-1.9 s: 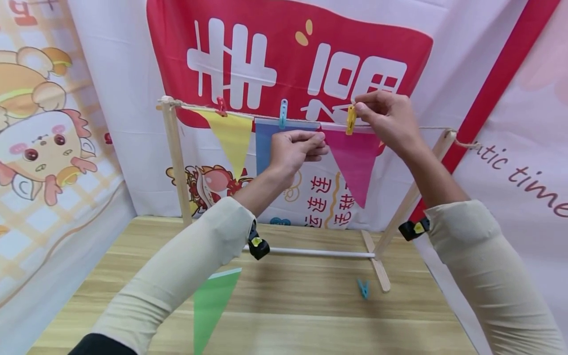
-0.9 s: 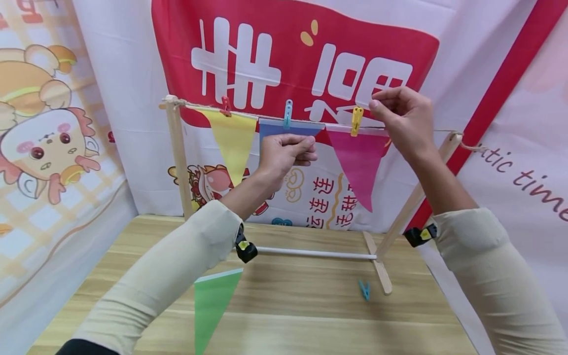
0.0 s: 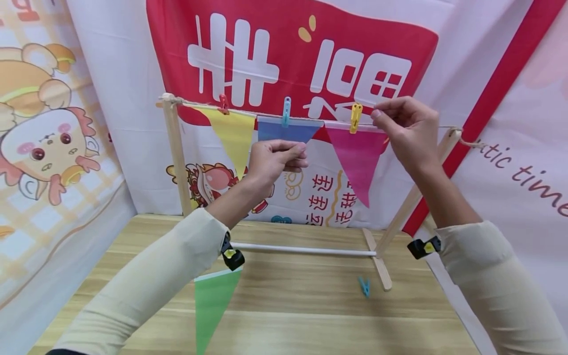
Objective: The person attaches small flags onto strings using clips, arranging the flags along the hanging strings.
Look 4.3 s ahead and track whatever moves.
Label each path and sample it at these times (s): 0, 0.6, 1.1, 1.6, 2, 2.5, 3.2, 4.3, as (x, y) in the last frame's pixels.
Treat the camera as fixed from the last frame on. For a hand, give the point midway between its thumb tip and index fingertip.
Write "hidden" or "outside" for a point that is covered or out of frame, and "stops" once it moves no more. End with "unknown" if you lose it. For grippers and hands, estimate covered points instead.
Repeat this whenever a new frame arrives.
left hand: (300, 146) (293, 156) (288, 158) (281, 161) (276, 167) (274, 171) (267, 185) (246, 198)
right hand: (370, 107) (366, 130) (359, 145) (356, 157) (355, 170) (355, 182) (355, 197) (353, 213)

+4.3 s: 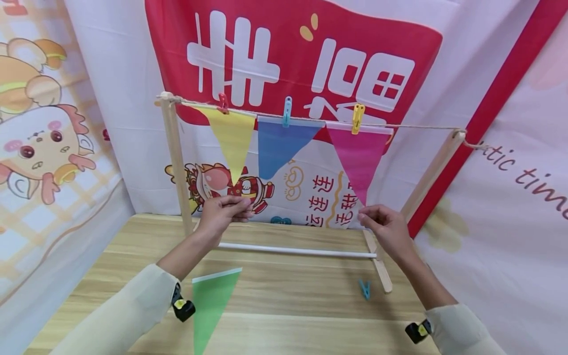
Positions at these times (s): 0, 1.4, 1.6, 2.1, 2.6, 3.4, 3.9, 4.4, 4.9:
left hand: (245, 199) (236, 211) (234, 213) (230, 222) (227, 231) (224, 251) (219, 257) (212, 264) (212, 269)
right hand: (354, 215) (352, 232) (353, 234) (353, 239) (354, 251) (359, 269) (360, 272) (361, 277) (357, 281)

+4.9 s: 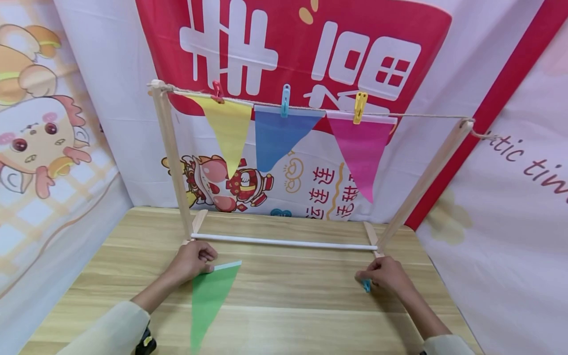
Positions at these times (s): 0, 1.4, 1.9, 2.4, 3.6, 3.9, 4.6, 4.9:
green triangular flag: (209, 295) (211, 291) (214, 283) (221, 273) (235, 259) (238, 256) (256, 238) (263, 231)
teal clothespin: (367, 284) (367, 284) (366, 284) (365, 283) (358, 271) (359, 265) (373, 247) (374, 241)
left hand: (211, 264) (215, 264) (218, 257) (222, 247) (232, 237) (235, 234) (247, 221) (254, 217)
right hand: (357, 274) (355, 276) (354, 275) (354, 275) (349, 267) (350, 263) (361, 239) (363, 232)

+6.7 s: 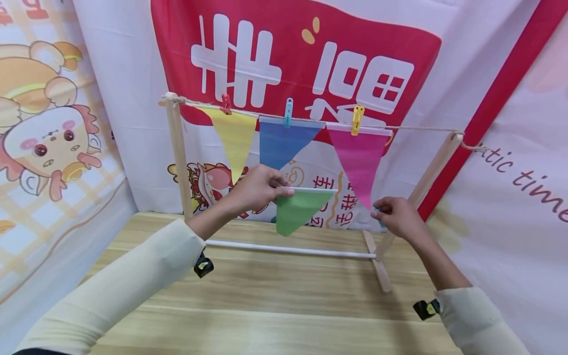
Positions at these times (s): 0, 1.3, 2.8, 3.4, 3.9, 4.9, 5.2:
green triangular flag: (300, 207) (327, 191) (353, 177) (369, 180) (379, 180) (397, 165) (403, 161)
teal clothespin: (380, 216) (385, 194) (413, 149) (412, 128) (407, 121) (415, 112) (424, 111)
left hand: (290, 193) (313, 176) (337, 158) (354, 160) (365, 156) (383, 141) (389, 136)
right hand: (366, 210) (370, 186) (401, 136) (402, 113) (395, 105) (407, 95) (416, 93)

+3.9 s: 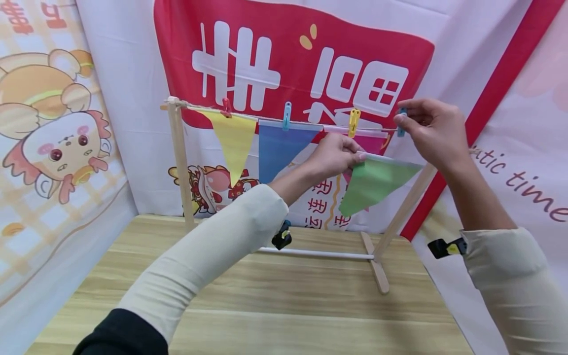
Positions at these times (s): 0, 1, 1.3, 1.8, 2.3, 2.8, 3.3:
green triangular flag: (375, 180) (392, 166) (398, 162) (399, 160) stops
teal clothespin: (401, 123) (409, 115) (418, 114) (422, 120) (420, 125) (422, 122) (417, 129)
left hand: (361, 157) (379, 143) (384, 138) (382, 136) (384, 135) stops
right hand: (390, 108) (400, 99) (410, 97) (416, 104) (416, 106) (420, 100) (410, 111)

